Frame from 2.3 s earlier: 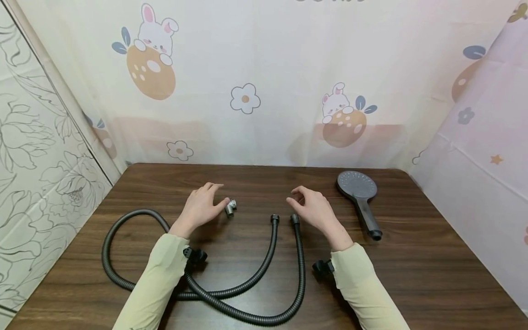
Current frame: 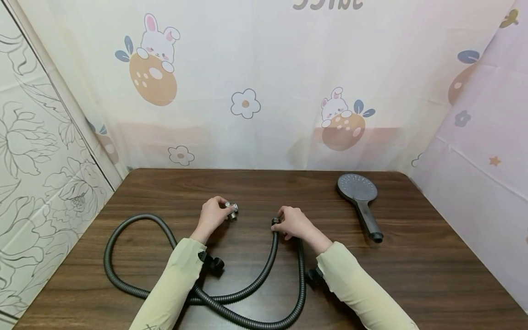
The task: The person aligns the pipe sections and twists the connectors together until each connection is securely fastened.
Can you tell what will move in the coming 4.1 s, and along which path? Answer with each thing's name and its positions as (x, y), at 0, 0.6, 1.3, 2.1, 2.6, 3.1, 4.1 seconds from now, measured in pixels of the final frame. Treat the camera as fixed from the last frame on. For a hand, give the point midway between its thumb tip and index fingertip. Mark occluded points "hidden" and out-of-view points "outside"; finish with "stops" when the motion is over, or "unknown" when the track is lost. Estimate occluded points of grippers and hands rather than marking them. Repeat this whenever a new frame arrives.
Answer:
silver metal elbow connector: (233, 211) (234, 209) (234, 207) (235, 200) (238, 198) (240, 195) (243, 189)
dark gray flexible shower hose: (243, 293) (245, 291) (245, 290) (245, 290) (245, 290) (246, 287) (247, 281)
left hand: (238, 207) (240, 205) (241, 202) (243, 196) (246, 193) (249, 190) (251, 184)
right hand: (282, 223) (282, 223) (279, 218) (274, 212) (270, 209) (268, 205) (263, 204)

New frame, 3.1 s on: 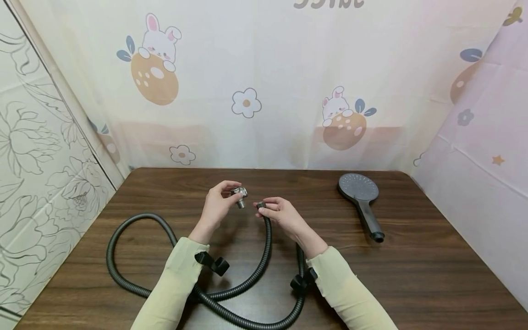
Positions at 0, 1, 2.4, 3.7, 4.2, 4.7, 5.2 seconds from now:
silver metal elbow connector: (240, 194) (243, 188) (245, 183) stops
dark gray flexible shower hose: (246, 286) (247, 280) (248, 274) stops
left hand: (249, 190) (251, 183) (252, 177) stops

